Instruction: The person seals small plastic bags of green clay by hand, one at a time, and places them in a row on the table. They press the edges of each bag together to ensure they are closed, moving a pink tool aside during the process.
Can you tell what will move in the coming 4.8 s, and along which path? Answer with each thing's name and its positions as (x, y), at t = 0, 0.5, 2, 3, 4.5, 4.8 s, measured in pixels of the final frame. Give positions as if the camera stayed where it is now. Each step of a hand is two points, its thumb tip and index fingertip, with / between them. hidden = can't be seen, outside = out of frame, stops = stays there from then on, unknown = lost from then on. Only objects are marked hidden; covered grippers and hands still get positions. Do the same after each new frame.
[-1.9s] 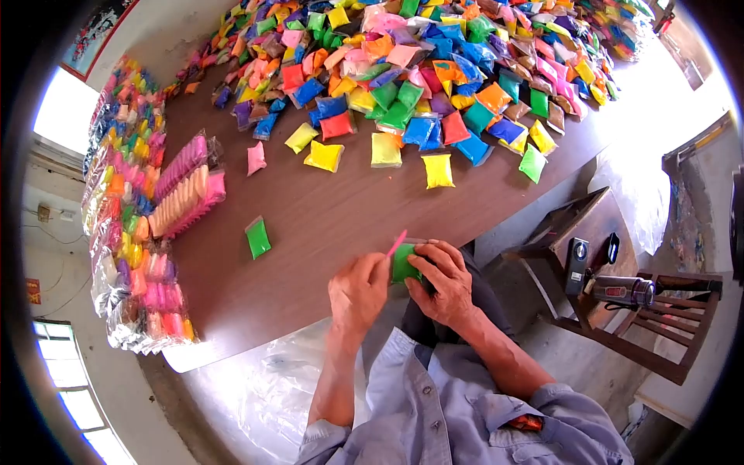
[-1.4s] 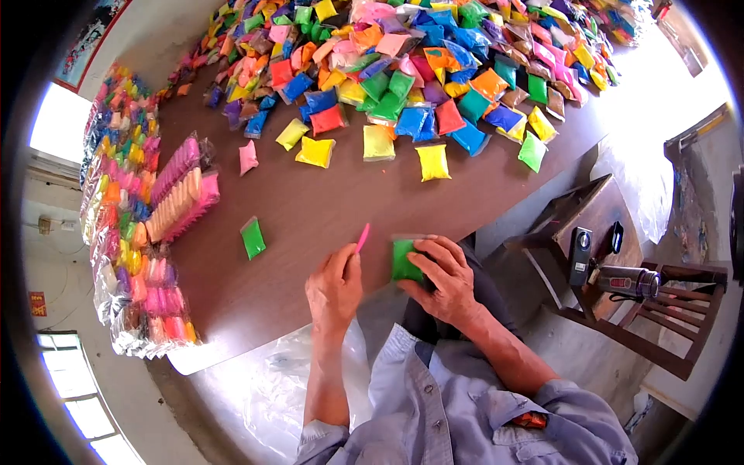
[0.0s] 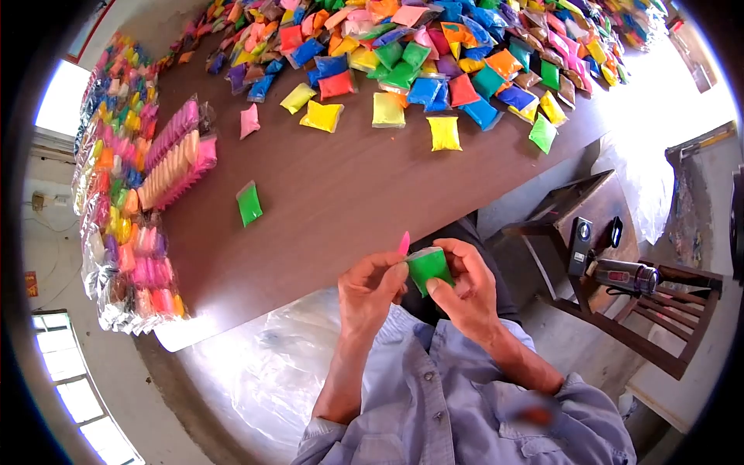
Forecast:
pink plastic clay knife: (401, 251) (397, 258) (410, 267) (389, 219) stops
small bag of green clay: (428, 269) (453, 269) (448, 273) (411, 222) stops
left hand: (400, 264)/(402, 258) (393, 269)/(398, 258) (394, 274)/(401, 264) (381, 224)/(382, 218) stops
right hand: (429, 282)/(442, 242) (445, 267)/(439, 262) (429, 275)/(426, 258) (408, 239)/(403, 213) (413, 231)/(413, 216) (412, 231)/(410, 216)

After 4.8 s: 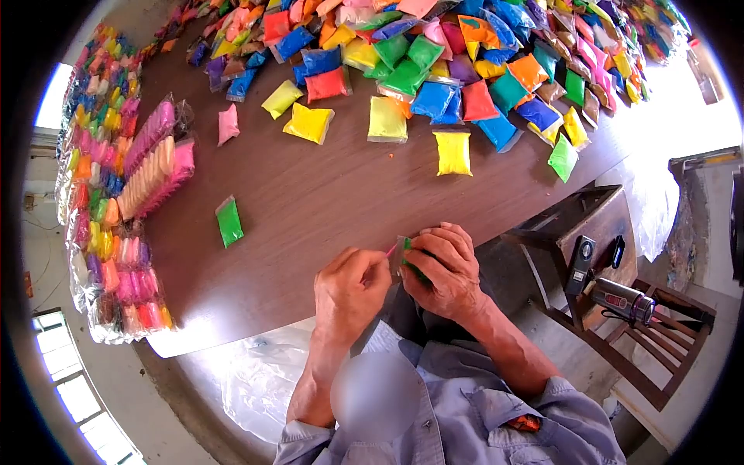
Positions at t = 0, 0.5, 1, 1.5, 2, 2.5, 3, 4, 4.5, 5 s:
pink plastic clay knife: (388, 252) (391, 252) (389, 245) (381, 243) (372, 228) (445, 263) (428, 274) (359, 271) (197, 275) (185, 268)
small bag of green clay: (413, 260) (413, 261) (411, 262) (410, 261) (413, 260) (452, 276) (489, 280) (505, 276) (438, 254) (257, 198)
left hand: (380, 261)/(379, 258) (382, 260)/(382, 258) (381, 253)/(380, 254) (372, 251)/(370, 251) (364, 230)/(361, 225) (427, 246)/(417, 244) (405, 251)/(396, 250) (349, 257)/(344, 253) (206, 270)/(209, 272) (201, 265)/(204, 267)
right hand: (409, 267)/(408, 255) (409, 267)/(409, 256) (411, 266)/(407, 253) (413, 265)/(410, 253) (412, 273)/(415, 260) (447, 287)/(455, 274) (512, 280)/(492, 270) (523, 281)/(508, 269) (431, 279)/(433, 237) (262, 215)/(246, 191)

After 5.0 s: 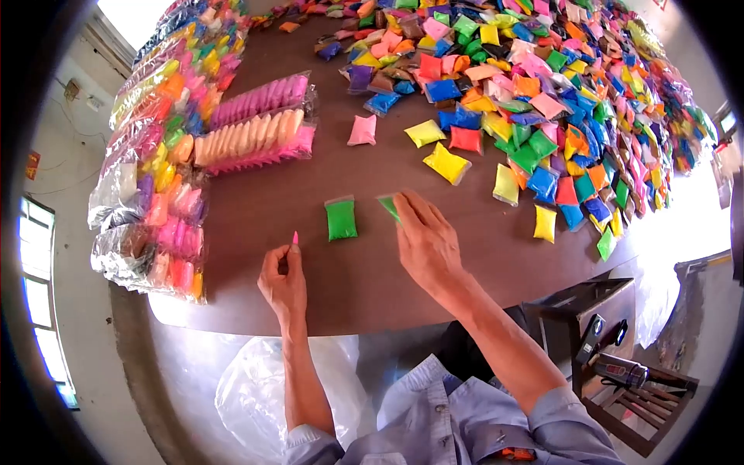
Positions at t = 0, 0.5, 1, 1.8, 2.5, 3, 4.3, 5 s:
pink plastic clay knife: (295, 242) (294, 241) (293, 242) (290, 243) (300, 247) (297, 258) stops
small bag of green clay: (392, 207) (371, 206) (367, 216) stops
small bag of green clay: (525, 157) (525, 157) (525, 157) (518, 154) (474, 238) (462, 265) (462, 274) (479, 248)
left hand: (293, 247)/(291, 250) (290, 247)/(290, 250) (290, 248)/(288, 251) (288, 248)/(286, 249) (293, 255)/(287, 247) (473, 281)/(466, 273) (471, 261)/(468, 264) (496, 262)/(481, 267)
right hand: (403, 222)/(402, 196) (376, 227)/(373, 211) (373, 237)/(369, 222) (522, 168)/(529, 159) (505, 241)/(505, 249) (496, 266)/(491, 268) (493, 277)/(491, 272) (514, 262)/(509, 263)

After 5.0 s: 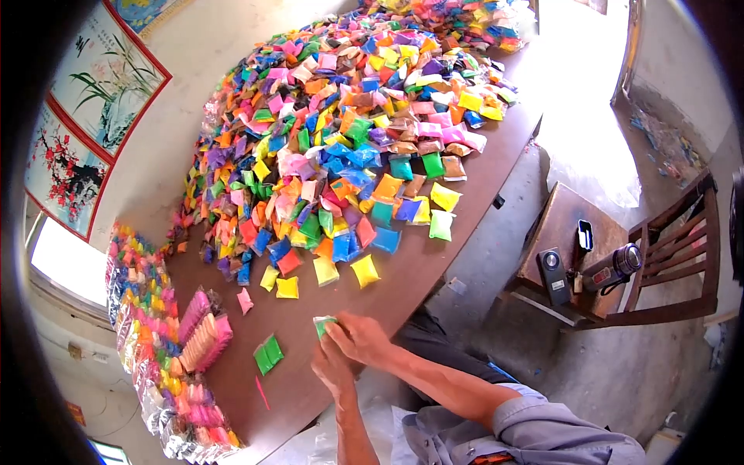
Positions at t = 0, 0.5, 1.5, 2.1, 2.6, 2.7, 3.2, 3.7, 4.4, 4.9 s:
small bag of green clay: (324, 328) (324, 326) (322, 329) (328, 321) (324, 313) (324, 312) (324, 306) (322, 309) (324, 316) (324, 319)
left hand: (324, 334)/(334, 338) (325, 340)/(331, 345) (316, 320)/(323, 322) (327, 309)/(328, 307) (324, 314)/(329, 313) (324, 313)/(328, 313) (325, 315)/(328, 318) (325, 311)/(326, 313) stops
right hand: (330, 328)/(337, 327) (330, 328)/(336, 325) (332, 322)/(335, 323) (343, 310)/(345, 315) (343, 307)/(341, 308) stops

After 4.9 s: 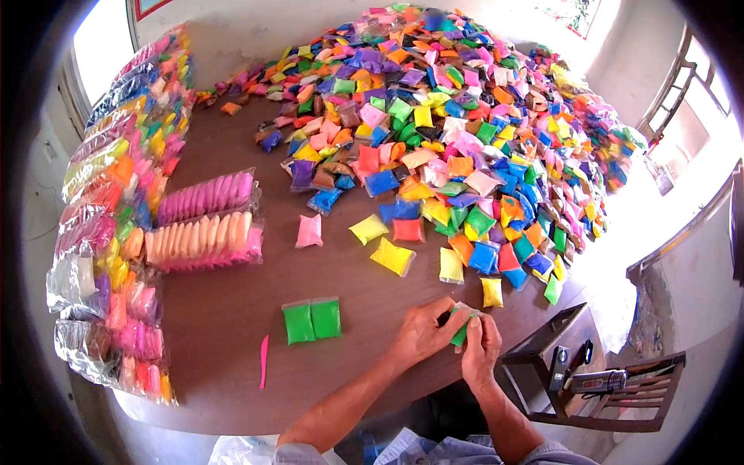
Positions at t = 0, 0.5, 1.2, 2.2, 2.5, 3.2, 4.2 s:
small bag of green clay: (463, 323) (463, 316) (471, 310) (472, 309) (468, 310) (467, 319) (460, 327)

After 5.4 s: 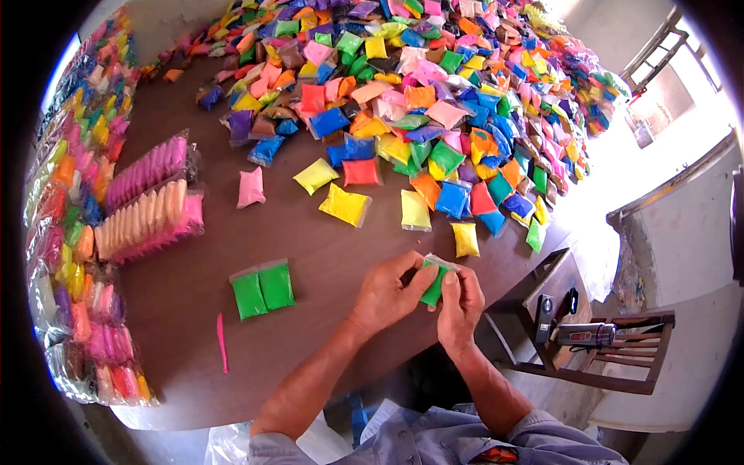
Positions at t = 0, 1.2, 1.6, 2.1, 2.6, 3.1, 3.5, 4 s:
small bag of green clay: (435, 280) (433, 265) (439, 263) (441, 259) (435, 263) (431, 270) (425, 274) (418, 294)
left hand: (434, 273)/(427, 269) (431, 274)/(423, 271) (434, 279)/(428, 271) (429, 276)/(425, 266) (425, 274)/(424, 268) (422, 277)/(421, 272) (418, 276)/(418, 272) (412, 291)/(411, 285)
right hand: (449, 275)/(442, 268) (445, 273)/(439, 265) (449, 273)/(443, 265) (448, 271)/(445, 261) (441, 274)/(440, 262) (438, 276)/(438, 265) (435, 278)/(434, 270) (436, 291)/(434, 285)

